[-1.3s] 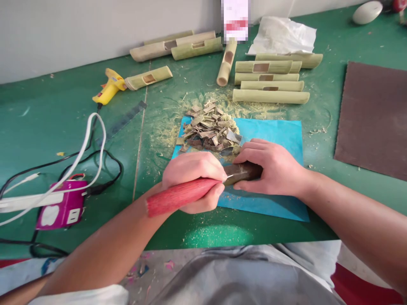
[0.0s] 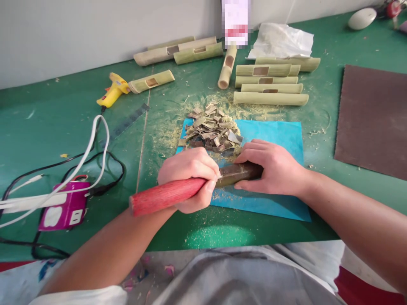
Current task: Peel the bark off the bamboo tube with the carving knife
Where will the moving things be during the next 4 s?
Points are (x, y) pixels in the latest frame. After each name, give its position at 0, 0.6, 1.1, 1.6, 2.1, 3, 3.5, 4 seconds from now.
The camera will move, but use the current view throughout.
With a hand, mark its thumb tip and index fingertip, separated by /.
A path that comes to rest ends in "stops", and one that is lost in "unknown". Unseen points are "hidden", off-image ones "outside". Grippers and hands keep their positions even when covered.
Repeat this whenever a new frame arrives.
red-handled carving knife: (173, 193) (195, 187) (178, 193) (194, 191) (200, 193) (171, 201) (197, 189) (197, 188)
dark bamboo tube with bark: (233, 174) (242, 172) (233, 173) (242, 173) (243, 173) (230, 176) (241, 173) (242, 173)
left hand: (219, 179)/(218, 183) (236, 194)/(235, 182) (223, 180)/(224, 185) (235, 214)/(236, 182) (239, 202)/(240, 184) (210, 189)/(214, 190) (231, 193)/(231, 179) (236, 196)/(234, 183)

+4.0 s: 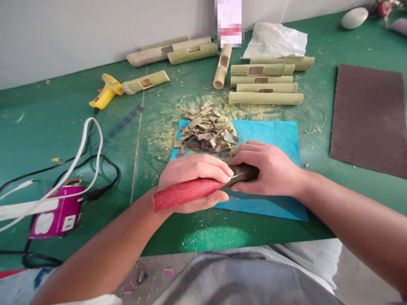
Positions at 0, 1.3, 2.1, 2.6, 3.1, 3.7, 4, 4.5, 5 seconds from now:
red-handled carving knife: (192, 191) (156, 199) (155, 196) (159, 197) (163, 195) (168, 198) (169, 195) (178, 172) (188, 183)
dark bamboo tube with bark: (238, 174) (226, 176) (226, 175) (226, 175) (227, 176) (227, 176) (228, 175) (226, 180) (234, 180)
left hand: (232, 197)/(230, 185) (202, 181)/(206, 187) (201, 178)/(202, 184) (205, 180)/(209, 186) (208, 187)/(207, 183) (211, 189)/(212, 185) (212, 187)/(215, 178) (214, 168)/(216, 165) (227, 194)/(233, 180)

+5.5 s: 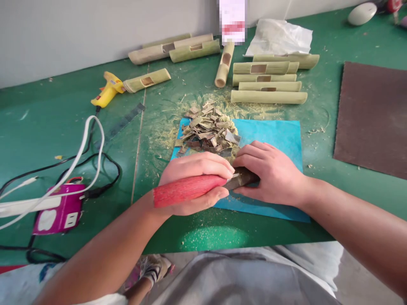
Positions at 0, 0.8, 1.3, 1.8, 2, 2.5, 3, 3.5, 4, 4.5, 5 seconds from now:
red-handled carving knife: (193, 187) (176, 211) (185, 192) (192, 186) (193, 186) (192, 190) (168, 194) (190, 190) (191, 184) (191, 188) (181, 190)
dark bamboo tube with bark: (238, 180) (232, 180) (235, 180) (238, 179) (238, 179) (240, 179) (229, 179) (237, 179) (237, 179) (238, 179) (232, 180)
left hand: (231, 190)/(234, 183) (216, 192)/(223, 197) (229, 202)/(227, 181) (233, 192)/(231, 180) (233, 191)/(232, 180) (232, 188)/(235, 188) (217, 185)/(217, 189) (233, 195)/(233, 183) (233, 188)/(231, 178) (233, 195)/(232, 184) (222, 182)/(224, 185)

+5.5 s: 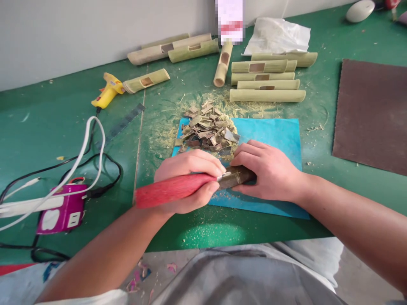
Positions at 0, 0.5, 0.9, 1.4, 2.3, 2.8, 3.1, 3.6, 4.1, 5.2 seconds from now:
red-handled carving knife: (179, 188) (174, 194) (170, 190) (157, 187) (171, 196) (164, 186) (181, 186) (191, 187) (193, 185) (190, 185)
left hand: (221, 181)/(221, 179) (218, 182)/(221, 187) (212, 178)/(215, 184) (204, 176)/(204, 183) (221, 180)/(219, 191) (216, 178)/(214, 185) (223, 190)/(227, 181) (233, 195)/(234, 182) (234, 196)/(235, 180) (235, 191)/(233, 179)

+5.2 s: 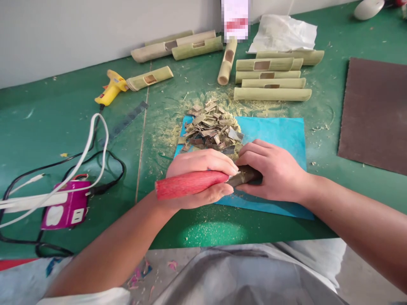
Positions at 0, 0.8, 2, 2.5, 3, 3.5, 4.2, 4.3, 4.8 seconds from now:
red-handled carving knife: (195, 183) (183, 193) (176, 188) (190, 192) (190, 198) (182, 202) (172, 190) (174, 189) (162, 193)
dark bamboo tube with bark: (242, 176) (238, 177) (236, 177) (242, 176) (242, 176) (238, 177) (234, 177) (234, 177) (230, 179)
left hand: (240, 190)/(238, 178) (228, 181)/(229, 189) (223, 177)/(224, 184) (229, 189)/(233, 181) (232, 196)/(233, 189) (223, 187)/(223, 190) (220, 179)/(217, 182) (223, 178)/(219, 182) (213, 178)/(211, 187)

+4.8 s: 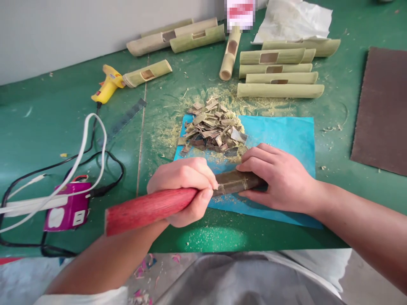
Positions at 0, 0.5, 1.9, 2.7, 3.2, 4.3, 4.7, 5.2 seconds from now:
red-handled carving knife: (158, 206) (177, 199) (171, 225) (162, 190) (170, 191) (161, 185) stops
left hand: (215, 187)/(212, 197) (230, 192)/(225, 195) (218, 203)/(223, 206) (211, 179)/(213, 184) (215, 181)/(216, 185) (205, 176)/(206, 183) (200, 178)/(203, 182) (199, 177)/(203, 183)

